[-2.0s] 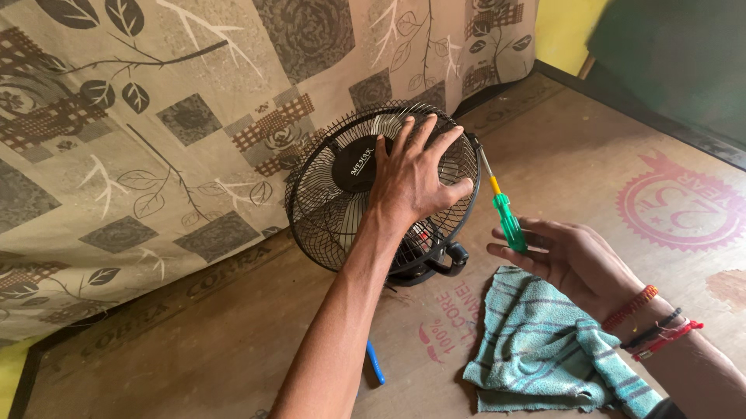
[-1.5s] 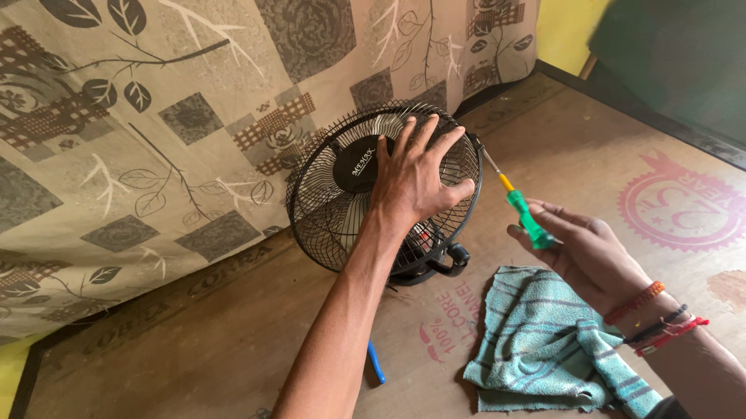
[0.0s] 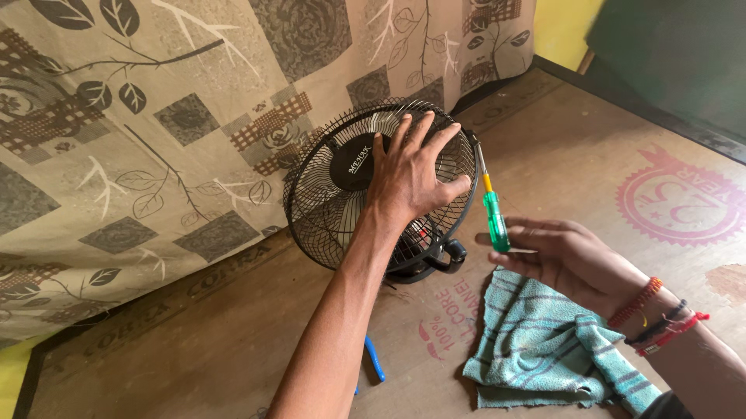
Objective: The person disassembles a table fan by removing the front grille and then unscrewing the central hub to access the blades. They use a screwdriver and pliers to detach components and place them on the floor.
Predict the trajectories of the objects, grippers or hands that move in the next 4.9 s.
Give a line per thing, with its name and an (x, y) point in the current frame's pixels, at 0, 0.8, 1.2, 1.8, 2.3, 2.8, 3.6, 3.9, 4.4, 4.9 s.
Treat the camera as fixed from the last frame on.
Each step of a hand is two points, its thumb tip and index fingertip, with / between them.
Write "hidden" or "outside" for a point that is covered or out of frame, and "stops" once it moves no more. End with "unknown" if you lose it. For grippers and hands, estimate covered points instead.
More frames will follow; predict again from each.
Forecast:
green-handled screwdriver: (491, 201) (491, 192) (487, 196) (504, 194) (504, 192) (514, 197) (509, 196) (513, 193) stops
right hand: (520, 231)/(495, 225) (510, 231)/(501, 223) (518, 227)/(496, 218) (532, 211)/(508, 214) (523, 228)/(513, 200) (536, 222)/(518, 210) (534, 219)/(517, 206) (527, 224)/(521, 213) (537, 215)/(518, 211) (524, 223)/(511, 229)

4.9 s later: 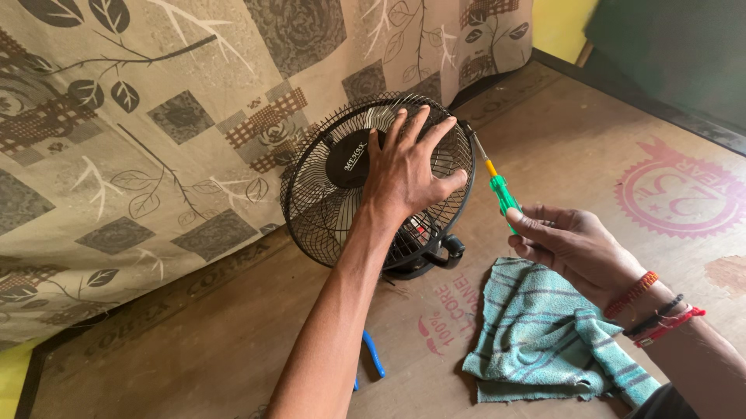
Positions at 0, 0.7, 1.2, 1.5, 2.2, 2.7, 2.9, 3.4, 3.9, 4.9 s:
green-handled screwdriver: (498, 184) (501, 181) (501, 179) (496, 179) (513, 200) (482, 247) (456, 269) stops
black grille retaining ring: (379, 187) (379, 187) (379, 187) (379, 187) (379, 187) (379, 187) (379, 187) (377, 197) (383, 197) (338, 213)
left hand: (461, 179)/(450, 118) (460, 179)/(450, 118) (459, 179)/(450, 117) (461, 182)/(451, 119) (462, 183)/(452, 121) (464, 183)/(455, 120) (462, 182)/(455, 120) (462, 185)/(453, 121) (464, 171)/(451, 125) (270, 224)/(259, 214)
right hand: (520, 217)/(508, 223) (532, 208)/(513, 208) (530, 209)/(513, 209) (530, 203)/(507, 209) (521, 231)/(512, 217) (488, 265)/(496, 250) (490, 252)/(491, 239) (478, 185)/(471, 184) (481, 186)/(479, 178) (439, 203)/(434, 191)

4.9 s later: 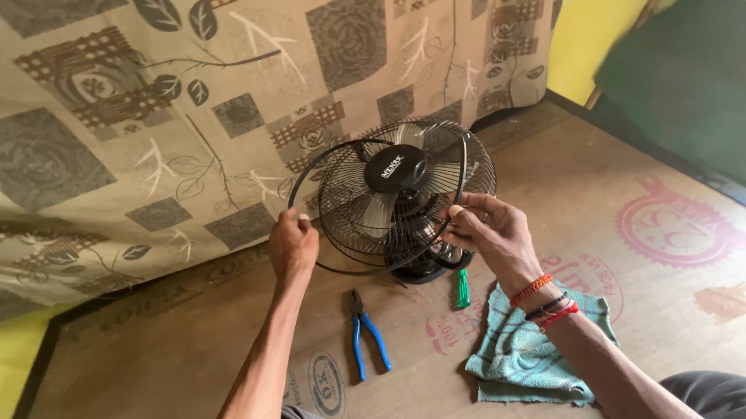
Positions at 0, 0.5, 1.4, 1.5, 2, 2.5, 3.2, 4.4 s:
black grille retaining ring: (375, 206) (298, 209) (251, 251) (257, 246) (235, 295) (250, 321) (241, 312) (261, 310)
left hand: (301, 217)/(291, 208) (221, 253)/(206, 230) (205, 312)/(201, 294) (218, 305)/(214, 287) (192, 344)/(186, 329) (183, 362)/(177, 351) (291, 320)/(284, 311) (341, 219)/(340, 234)
right hand: (460, 207)/(454, 199) (394, 210)/(392, 203) (311, 247)/(316, 236) (313, 247)/(317, 236) (297, 269)/(301, 252) (330, 309)/(336, 296) (339, 315)/(334, 298) (449, 179)/(469, 184)

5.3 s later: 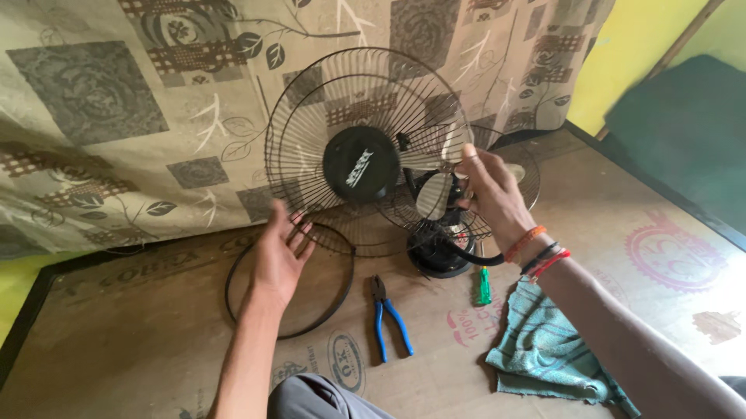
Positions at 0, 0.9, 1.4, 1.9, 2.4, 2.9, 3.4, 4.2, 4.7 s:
front wire fan grille: (365, 157) (290, 259) (322, 292) (292, 272) (293, 283) stops
left hand: (279, 212)/(279, 206) (178, 271)/(249, 256) (236, 292)/(255, 281) (222, 306)/(234, 297) (256, 297)/(227, 308) (392, 236)/(371, 212) (415, 250)/(411, 237) (430, 259)/(425, 248) (426, 263)/(420, 246)
right hand: (469, 156)/(465, 153) (394, 235)/(393, 213) (423, 287)/(408, 261) (395, 284)/(391, 272) (409, 284)/(403, 276) (495, 275)/(491, 271) (521, 272)/(516, 263) (501, 308)/(494, 289) (515, 294)/(513, 285)

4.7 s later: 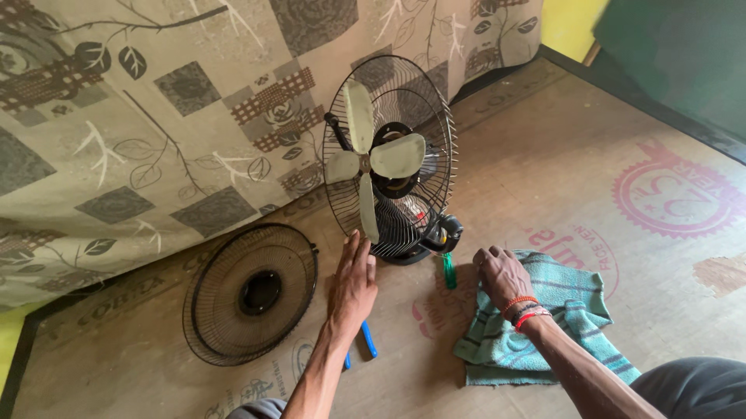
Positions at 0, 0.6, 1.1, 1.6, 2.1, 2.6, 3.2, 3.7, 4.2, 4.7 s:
left hand: (370, 258)/(364, 238) (361, 270)/(353, 233) (355, 277)/(354, 234) (341, 266)/(325, 235) (321, 279)/(307, 246) (314, 271)/(315, 267) (318, 267)/(313, 263) (309, 274)/(308, 261) (320, 244)/(301, 222) (364, 263)/(356, 225)
right hand: (482, 269)/(478, 260) (411, 293)/(409, 284) (360, 259)/(359, 259) (383, 271)/(384, 260) (337, 249)/(328, 234) (328, 249)/(330, 245) (322, 250)/(321, 241) (317, 252)/(314, 243) (367, 266)/(365, 255) (447, 282)/(440, 264)

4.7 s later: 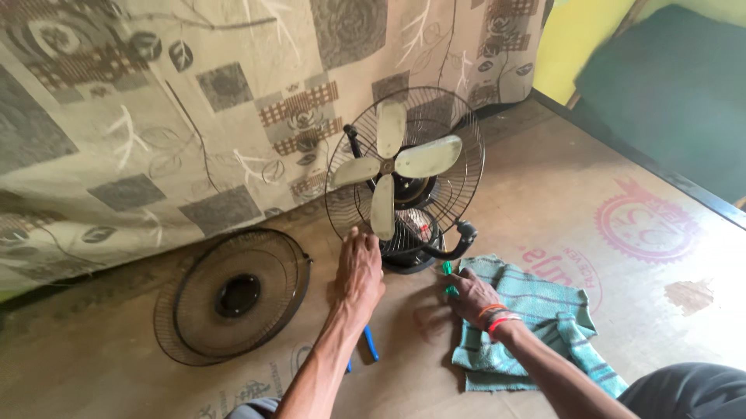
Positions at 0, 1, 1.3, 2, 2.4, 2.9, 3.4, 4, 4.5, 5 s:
green-handled screwdriver: (449, 274) (473, 223) (469, 225) (473, 216) (525, 193) (520, 190) (521, 190) (515, 201) stops
black table fan with cream blades: (404, 182) (400, 185) (405, 181) (401, 186) (409, 200) stops
left hand: (375, 275)/(371, 239) (377, 280)/(378, 243) (358, 250)/(386, 212) (375, 265)/(376, 253) (448, 269)/(430, 278) (430, 259)/(426, 238) (391, 232)/(376, 227) (355, 217)/(332, 189) (366, 182)/(364, 195) (392, 197)/(368, 170)
right hand: (449, 301)/(442, 283) (457, 243)/(475, 219) (455, 241)/(471, 220) (472, 233)/(483, 213) (511, 202)/(527, 184) (512, 200)/(523, 187) (514, 201)/(526, 189) (510, 210)/(521, 196) (517, 213)/(523, 198) (517, 214)/(523, 199)

